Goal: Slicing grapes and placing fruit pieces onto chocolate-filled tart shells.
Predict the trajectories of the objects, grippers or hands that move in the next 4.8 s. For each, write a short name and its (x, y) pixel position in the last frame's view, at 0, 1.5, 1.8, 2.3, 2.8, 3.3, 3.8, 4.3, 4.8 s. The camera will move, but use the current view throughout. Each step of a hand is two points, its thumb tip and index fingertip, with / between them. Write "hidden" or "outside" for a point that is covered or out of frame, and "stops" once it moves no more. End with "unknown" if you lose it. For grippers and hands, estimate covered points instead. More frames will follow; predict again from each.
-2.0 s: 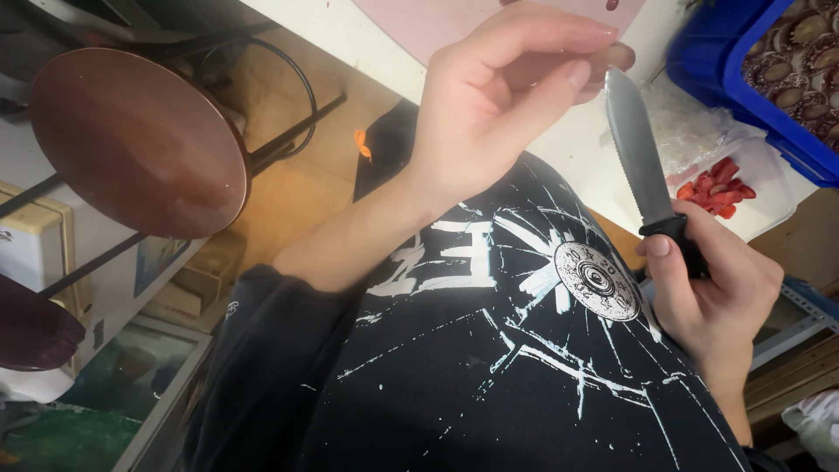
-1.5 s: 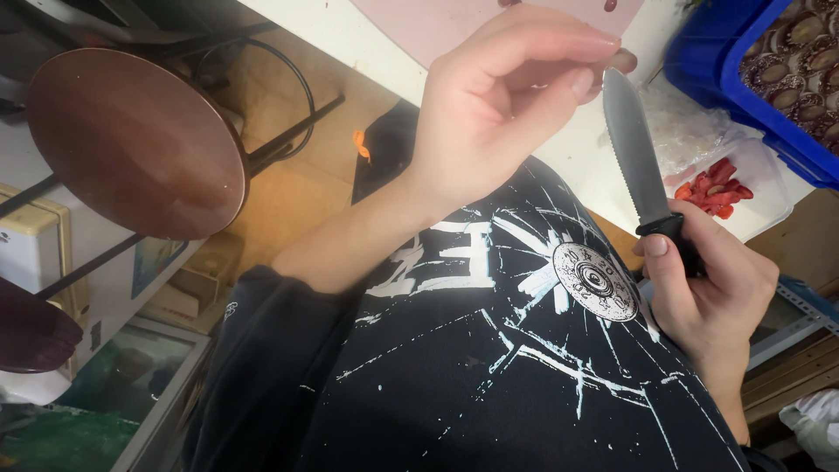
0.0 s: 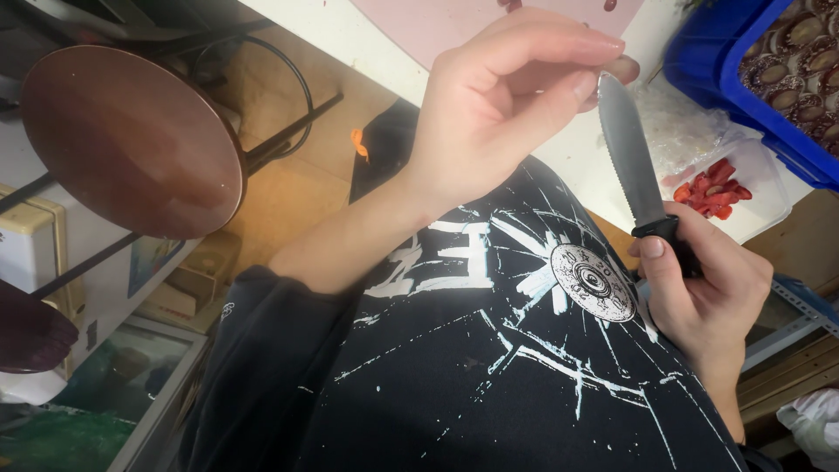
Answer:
serrated knife with black handle: (645, 197) (620, 219) (647, 118) (597, 143) (673, 113) (716, 101) (727, 115) (717, 129) (733, 128)
red grape half: (620, 71) (582, 71) outside outside (598, 95) (617, 147) (630, 152) (615, 157) (622, 164)
left hand: (579, 84)/(604, 68) (562, 93)/(583, 49) outside outside (568, 114)/(590, 75) (575, 158)/(604, 133) (502, 60)/(515, 22) (595, 160)/(606, 162) (595, 180)/(621, 147)
right hand: (649, 229)/(657, 206) (635, 252)/(622, 228) (635, 138)/(646, 98) (603, 181)/(600, 153) (627, 157)/(627, 145) (630, 150)/(648, 120) (646, 161)/(672, 132) (615, 159)/(662, 144) (640, 171)/(667, 149)

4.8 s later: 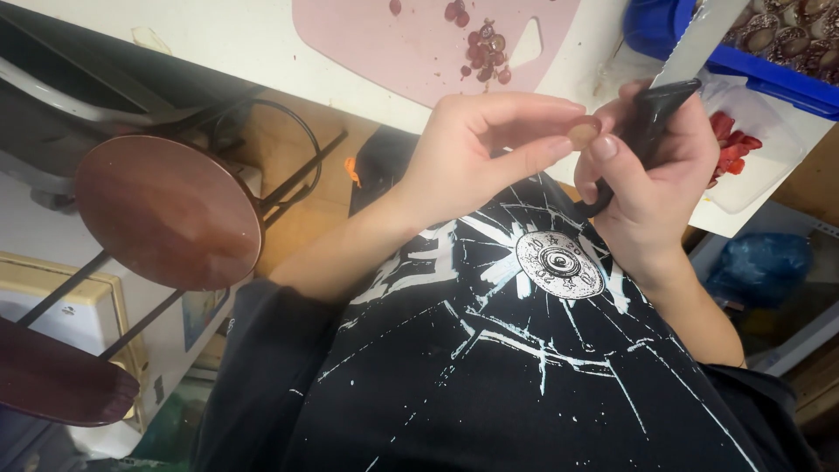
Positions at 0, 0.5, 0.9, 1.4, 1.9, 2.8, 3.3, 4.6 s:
serrated knife with black handle: (679, 71) (662, 127) (600, 190) (594, 184) (584, 190) stops
red grape half: (583, 131) (541, 86) (517, 55) (525, 60) (528, 70) (521, 68) (519, 76) (513, 67)
left hand: (560, 152)/(576, 116) (521, 98)/(523, 67) (496, 71)/(490, 47) (506, 82)/(492, 59) (497, 87)/(491, 64) (498, 90)/(485, 76) (497, 92)/(493, 77) (492, 88)/(484, 76)
right hand: (603, 133)/(626, 106) (628, 170)/(628, 152) (610, 229)/(634, 177) (602, 227)/(624, 175) (590, 235)/(604, 186) (587, 228)/(600, 178) (589, 230)/(603, 184) (590, 232)/(607, 185)

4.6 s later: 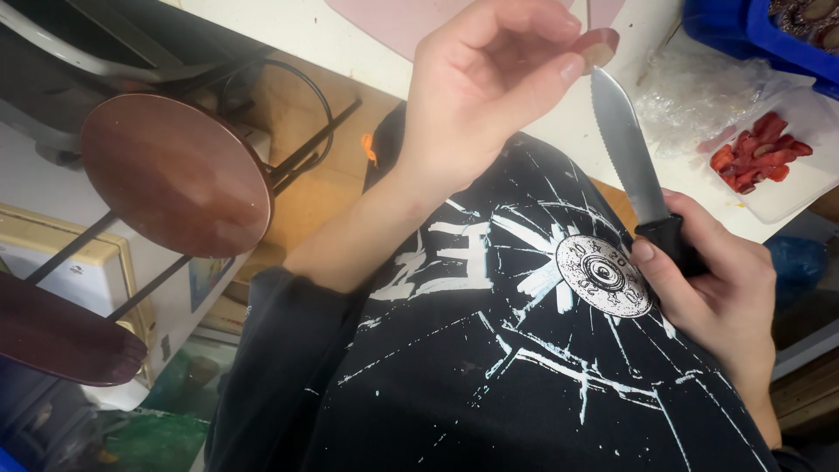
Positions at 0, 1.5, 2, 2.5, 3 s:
serrated knife with black handle: (646, 197) (648, 189) (637, 206) (663, 128) outside
red grape half: (598, 47) (619, 50) (624, 87) (590, 64) (584, 76)
left hand: (566, 70)/(561, 55) (580, 79)/(592, 46) (581, 112)/(610, 79) (554, 58)/(582, 27) (572, 70)/(597, 34)
right hand: (637, 242)/(667, 193) (638, 230)/(670, 180) (631, 252)/(632, 202) (650, 156)/(659, 113) (626, 109)/(625, 75)

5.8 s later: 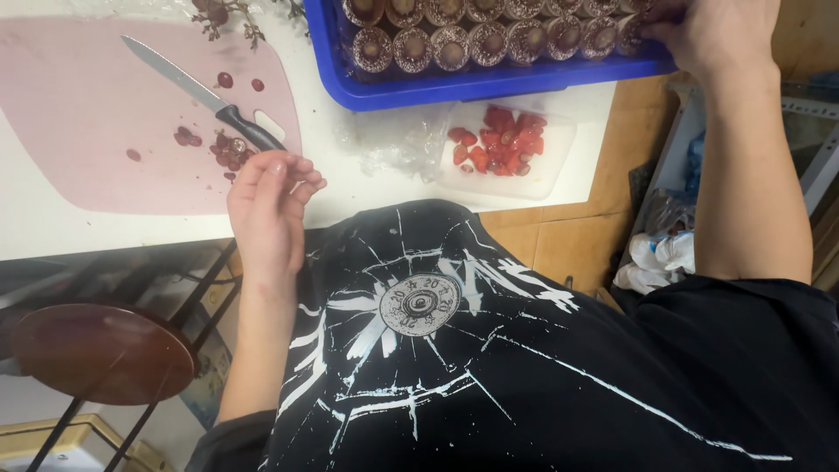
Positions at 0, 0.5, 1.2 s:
left hand: (276, 162)/(289, 160) (277, 160)/(287, 156) (262, 207)/(235, 190)
right hand: (656, 32)/(665, 20) (682, 13)/outside (367, 221)/(360, 211)

